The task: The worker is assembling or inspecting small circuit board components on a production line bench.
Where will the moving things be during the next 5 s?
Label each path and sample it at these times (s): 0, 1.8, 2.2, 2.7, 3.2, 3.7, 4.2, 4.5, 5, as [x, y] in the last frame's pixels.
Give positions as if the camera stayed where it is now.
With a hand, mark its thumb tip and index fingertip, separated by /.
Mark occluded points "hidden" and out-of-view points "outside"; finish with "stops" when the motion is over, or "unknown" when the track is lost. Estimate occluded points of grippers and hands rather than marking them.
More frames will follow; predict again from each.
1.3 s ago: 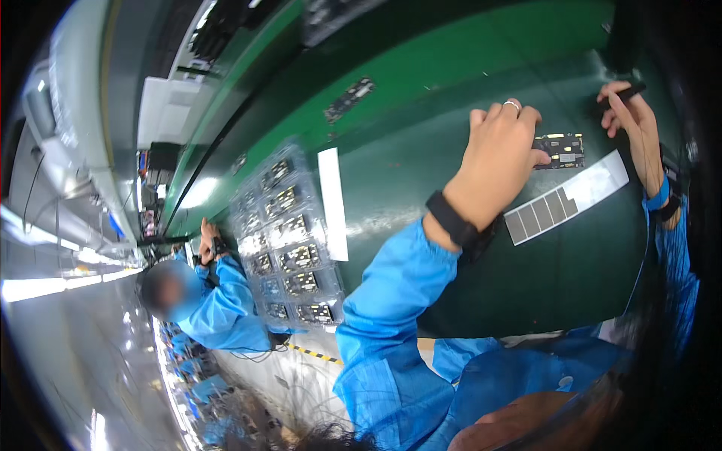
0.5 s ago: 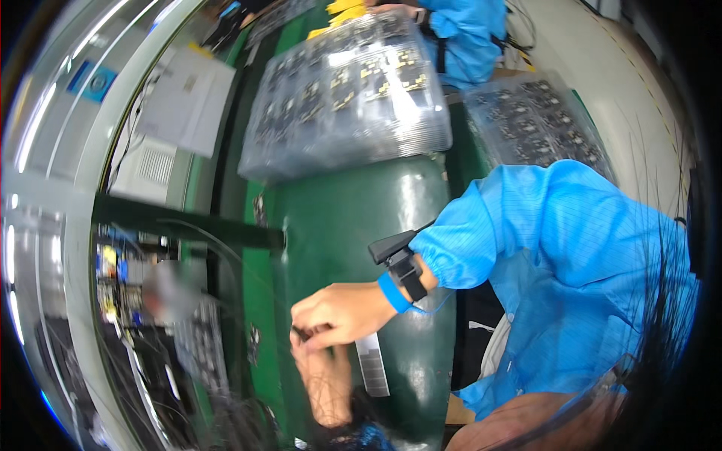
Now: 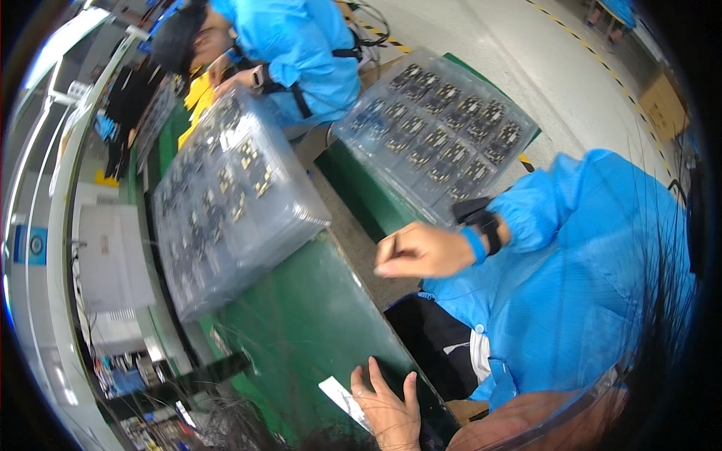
black tweezers: hidden [499, 123] [499, 123] [480, 126] [452, 130] [411, 138] [305, 416] [331, 421] [322, 417]
black circuit board: hidden [497, 139] [493, 133] [480, 116] [472, 114] [400, 169] [313, 431] [338, 432] [339, 434]
left hand: [410, 374]/[375, 357] [464, 221]/[433, 223] [457, 228]/[431, 229] [441, 266]/[423, 251] [460, 434]/[430, 436] outside [408, 370]/[370, 376] [405, 366]/[364, 370] [412, 367]/[371, 370]
right hand: [381, 274]/[387, 273] [508, 145]/[503, 129] [509, 140]/[502, 125] [484, 127]/[474, 109] [475, 124]/[468, 108] [412, 181]/[404, 154] [322, 420]/[306, 415] [344, 420]/[330, 419] [335, 422]/[322, 422]

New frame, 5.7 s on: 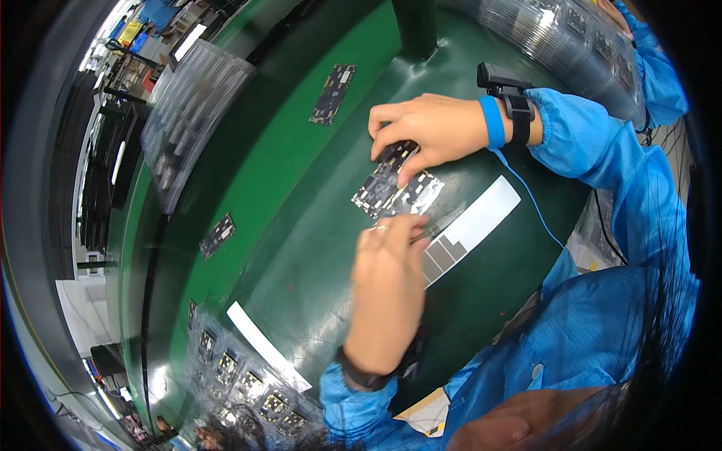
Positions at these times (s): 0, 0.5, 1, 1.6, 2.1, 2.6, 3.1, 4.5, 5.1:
black tweezers: [428, 158] [440, 135] [448, 175] [460, 198] [381, 105] [390, 102] [392, 102] [464, 192] [368, 109]
black circuit board: [385, 179] [375, 157] [377, 166] stops
left hand: [414, 243]/[408, 216] [365, 170]/[355, 152] [517, 283]/[496, 232] [515, 287]/[496, 239] [465, 216]/[427, 176] [452, 215]/[402, 178] [459, 205]/[411, 167] [514, 299]/[483, 249] [449, 210]/[394, 175]
right hand: [405, 184]/[382, 154] [435, 164]/[425, 157] [453, 211]/[435, 201] [463, 228]/[455, 217] [375, 133]/[379, 135] [380, 127]/[387, 132] [387, 128]/[393, 130] [463, 218]/[460, 209] [363, 135]/[372, 133]

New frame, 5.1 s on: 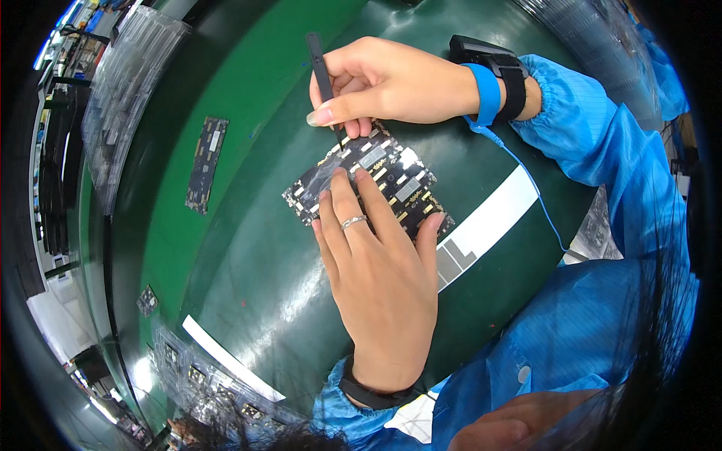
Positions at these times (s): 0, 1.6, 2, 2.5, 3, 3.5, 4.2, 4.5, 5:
black tweezers: [325, 88] [457, 197] [411, 79] [369, 69] [373, 71] [404, 22] [409, 27] [394, 35] [395, 32]
black circuit board: [205, 165] [205, 165] [205, 165] [205, 165] [205, 165] [205, 165] [183, 211] [176, 228] [325, 120]
black circuit board: [331, 177] [331, 177] [331, 177] [331, 177] [331, 177] [347, 152] [207, 124] [195, 134] [195, 134]
left hand: [430, 221]/[360, 178] [470, 313]/[449, 252] [480, 289]/[451, 234] [442, 212]/[386, 159] [445, 199]/[391, 146] [368, 171]/[336, 131] [219, 134]/[193, 119] [190, 228]/[165, 222] [326, 141]/[294, 133]
right hand: [317, 124]/[329, 119] [460, 235]/[452, 220] [405, 123]/[402, 122] [357, 100]/[366, 103] [368, 101]/[375, 99] [391, 32]/[383, 35] [386, 48]/[380, 50] [378, 52]/[373, 55] [379, 41]/[373, 47]

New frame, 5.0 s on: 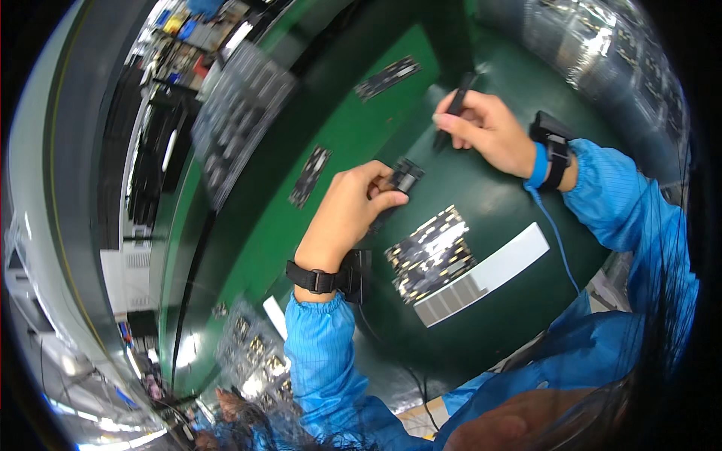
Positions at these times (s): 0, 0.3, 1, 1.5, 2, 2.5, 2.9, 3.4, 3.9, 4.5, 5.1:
black tweezers: [453, 110] [450, 105] [405, 168] [439, 178] [503, 254] [449, 205] [453, 201] [489, 206] [488, 236] [488, 196] [487, 192]
black circuit board: [397, 183] [461, 185] [417, 201] stops
black circuit board: [387, 78] [385, 78] [333, 269] stops
left hand: [400, 194]/[378, 183] [382, 96]/[362, 76] [327, 276]/[316, 261] [472, 317]/[458, 277] [521, 340]/[504, 302] [513, 306]/[483, 266] [508, 303]/[477, 261] [522, 325]/[487, 280] [529, 334]/[502, 291] [527, 320]/[497, 276] [521, 309]/[494, 264]
right hand: [439, 121]/[438, 122] [436, 115]/[433, 117] [399, 189]/[407, 188] [430, 223]/[429, 210] [495, 281]/[494, 266] [442, 239]/[442, 227] [445, 233]/[448, 223] [474, 239]/[469, 226] [480, 266]/[477, 251] [476, 225]/[475, 216] [474, 224]/[476, 216]

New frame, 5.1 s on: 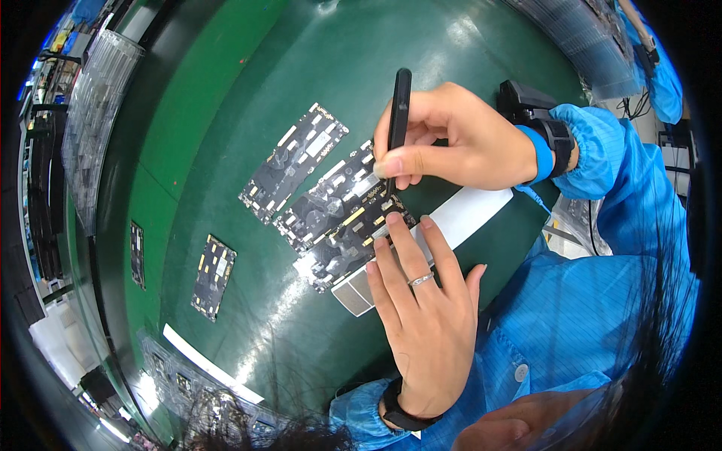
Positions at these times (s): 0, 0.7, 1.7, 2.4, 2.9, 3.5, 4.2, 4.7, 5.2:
black tweezers: [397, 126] [394, 141] [425, 132] [421, 193] [405, 157] [403, 154] [413, 188] [435, 199] [418, 121]
left hand: [472, 269]/[424, 224] [471, 264]/[423, 221] [477, 270]/[422, 226] [494, 298]/[457, 254] [481, 282]/[437, 236] [477, 281]/[434, 238] [476, 281]/[430, 234] [491, 303]/[458, 256] [490, 294]/[455, 252]
right hand: [385, 177]/[385, 165] [386, 186]/[386, 169] [408, 193]/[392, 168] [415, 240]/[406, 217] [398, 199]/[390, 185] [395, 200]/[387, 185] [409, 215]/[392, 197] [427, 237]/[418, 218] [405, 178]/[395, 171]

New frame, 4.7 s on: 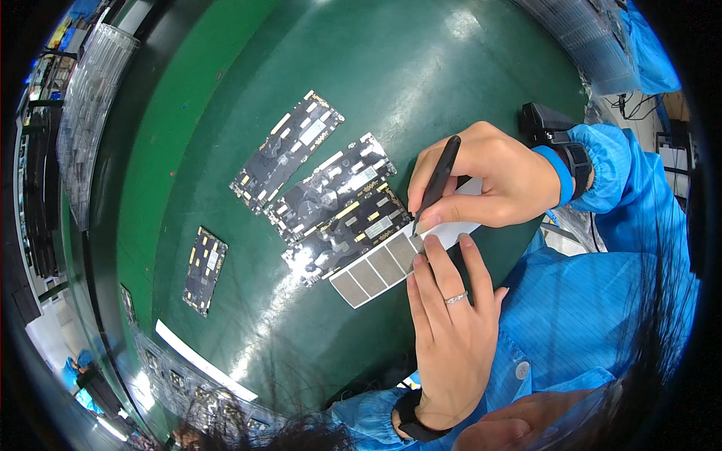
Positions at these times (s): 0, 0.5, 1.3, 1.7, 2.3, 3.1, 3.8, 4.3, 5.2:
black tweezers: [435, 184] [417, 100] [354, 78] [356, 86] [428, 187] [373, 99] [373, 101] [426, 78] [436, 187]
right hand: [428, 223]/[418, 204] [404, 158]/[394, 153] [348, 118]/[347, 114] [353, 127]/[352, 120] [427, 228]/[415, 208] [363, 135]/[362, 132] [364, 147]/[368, 137] [415, 115]/[401, 105] [430, 227]/[424, 209]

